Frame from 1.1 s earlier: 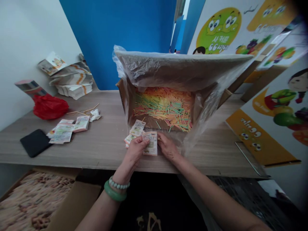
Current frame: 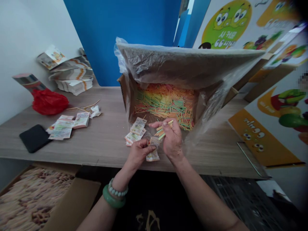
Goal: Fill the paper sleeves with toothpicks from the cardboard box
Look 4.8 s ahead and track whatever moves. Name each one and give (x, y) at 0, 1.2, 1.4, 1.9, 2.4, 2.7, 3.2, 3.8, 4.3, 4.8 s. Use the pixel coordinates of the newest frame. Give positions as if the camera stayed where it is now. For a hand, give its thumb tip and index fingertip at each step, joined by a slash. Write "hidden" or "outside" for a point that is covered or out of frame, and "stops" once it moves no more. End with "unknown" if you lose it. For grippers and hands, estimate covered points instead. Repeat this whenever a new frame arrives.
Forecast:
printed paper sleeve: (153, 150) (145, 146) (142, 144) (114, 139) (105, 143) stops
printed paper sleeve: hidden hidden hidden hidden (134, 137) (144, 132) (142, 137) (140, 138) (144, 139) (139, 140)
left hand: (158, 147)/(152, 150) (145, 137)/(146, 137) (145, 142)/(144, 138) (113, 131)/(115, 131) (133, 132)/(134, 129) (146, 132)/(146, 134) (147, 137)/(147, 136) (146, 137)/(145, 137) (146, 135)/(144, 139) (145, 139)/(140, 144)
right hand: (163, 122)/(162, 124) (147, 139)/(143, 131) (143, 142)/(141, 132) (143, 124)/(144, 118) (141, 127)/(138, 130) (161, 113)/(159, 112) (163, 111)/(161, 111) (155, 117)/(155, 114) (157, 119)/(156, 118) (153, 115)/(155, 114)

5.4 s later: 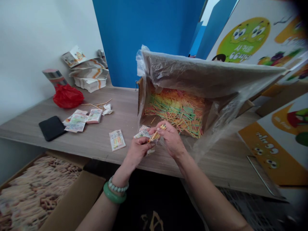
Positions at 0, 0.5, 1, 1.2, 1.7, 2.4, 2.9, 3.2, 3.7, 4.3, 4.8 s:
printed paper sleeve: (150, 144) (151, 145) (149, 145) (135, 146) (123, 141) (120, 141) stops
printed paper sleeve: hidden hidden hidden hidden hidden (153, 143) (142, 140) (146, 141) (149, 142) (172, 134) (167, 143)
bunch of colored toothpicks: hidden hidden hidden hidden hidden hidden hidden hidden (172, 114) (171, 122) (170, 128)
left hand: (156, 143)/(151, 147) (157, 140)/(156, 145) (151, 139)/(152, 139) (136, 135)/(138, 138) (120, 132)/(119, 128) (151, 133)/(147, 139) (143, 134)/(141, 132) (147, 135)/(147, 132) (150, 137)/(150, 135) (170, 131)/(172, 134) (164, 140)/(164, 143)
right hand: (158, 127)/(159, 128) (152, 136)/(154, 136) (153, 143)/(155, 145) (150, 140)/(149, 142) (154, 132)/(153, 133) (155, 133)/(159, 136) (162, 114)/(160, 113) (161, 112)/(159, 112) (170, 114)/(167, 114) (167, 127)/(166, 126) (160, 137)/(160, 137)

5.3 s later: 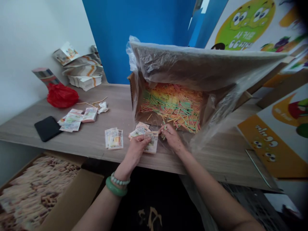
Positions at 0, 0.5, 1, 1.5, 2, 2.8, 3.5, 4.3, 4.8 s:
printed paper sleeve: (151, 142) (151, 146) (149, 147) (149, 146) (155, 134) (149, 147) (118, 135) (108, 135) (108, 135)
bunch of colored toothpicks: (163, 131) (163, 126) (155, 133) (153, 134) (158, 124) hidden hidden hidden hidden
left hand: (154, 138)/(150, 142) (156, 142)/(148, 148) (155, 143)/(149, 148) (154, 142)/(149, 147) (159, 128)/(159, 133) (153, 140)/(152, 143) unknown
right hand: (162, 130)/(161, 132) (163, 120)/(162, 122) (157, 126)/(157, 127) (153, 128)/(154, 131) (155, 120)/(155, 122) (152, 148)/(152, 151) (120, 147)/(119, 143) (166, 132)/(165, 131) (164, 122)/(163, 121)

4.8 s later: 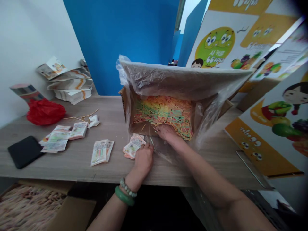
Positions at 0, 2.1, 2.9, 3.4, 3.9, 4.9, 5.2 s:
printed paper sleeve: hidden hidden (136, 145) (134, 148) (130, 149) (139, 155) (143, 156)
bunch of colored toothpicks: hidden hidden (157, 125) (157, 128) (158, 128) (157, 145) (154, 137)
right hand: (158, 131)/(157, 130) (155, 126)/(151, 125) (155, 129)/(154, 123) (155, 130)/(153, 128) (156, 129)/(154, 128) (154, 138)/(155, 140) (153, 129)/(153, 131)

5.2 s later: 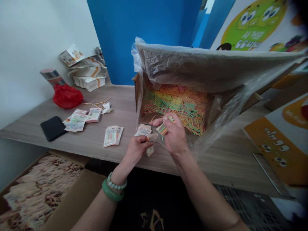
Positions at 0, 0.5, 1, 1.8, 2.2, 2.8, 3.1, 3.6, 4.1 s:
printed paper sleeve: (151, 144) (150, 146) (156, 134) (148, 144) (128, 145) (120, 140) (116, 138) stops
bunch of colored toothpicks: (165, 126) (158, 133) (160, 122) hidden hidden hidden hidden hidden hidden
left hand: (155, 142)/(148, 147) (155, 143)/(149, 147) (161, 127)/(161, 134) (151, 136)/(151, 139) (129, 136)/(131, 132) (127, 135)/(130, 134) (139, 135)/(141, 132) (164, 147)/(165, 150) (172, 156)/(172, 158)
right hand: (165, 118)/(164, 121) (157, 126)/(158, 128) (156, 120)/(154, 122) (151, 140)/(153, 141) (145, 145)/(144, 147) (153, 130)/(151, 131) (157, 129)/(154, 128) (184, 123)/(179, 119) (179, 117)/(175, 116)

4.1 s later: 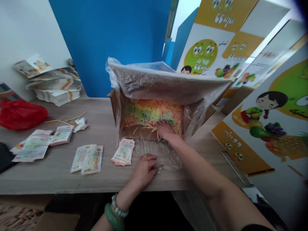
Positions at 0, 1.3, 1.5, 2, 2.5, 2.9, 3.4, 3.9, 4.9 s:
printed paper sleeve: hidden hidden hidden hidden hidden (145, 135) (152, 127) (140, 144) (133, 152)
bunch of colored toothpicks: hidden hidden hidden hidden (150, 122) (152, 126) (150, 127) (149, 128) (148, 137)
left hand: (157, 168)/(157, 170) (157, 169)/(158, 170) (157, 168)/(157, 170) (157, 168)/(156, 171) (157, 169)/(156, 171) (147, 136)/(148, 131) (157, 127)/(156, 123) (144, 140)/(143, 138) (137, 151)/(135, 156)
right hand: (160, 127)/(156, 126) (151, 124)/(149, 124) (154, 123)/(152, 122) (146, 126)/(143, 125) (148, 122)/(147, 122) (147, 127)/(146, 125) (146, 127)/(144, 126) (147, 130)/(145, 129) (146, 130)/(146, 131)

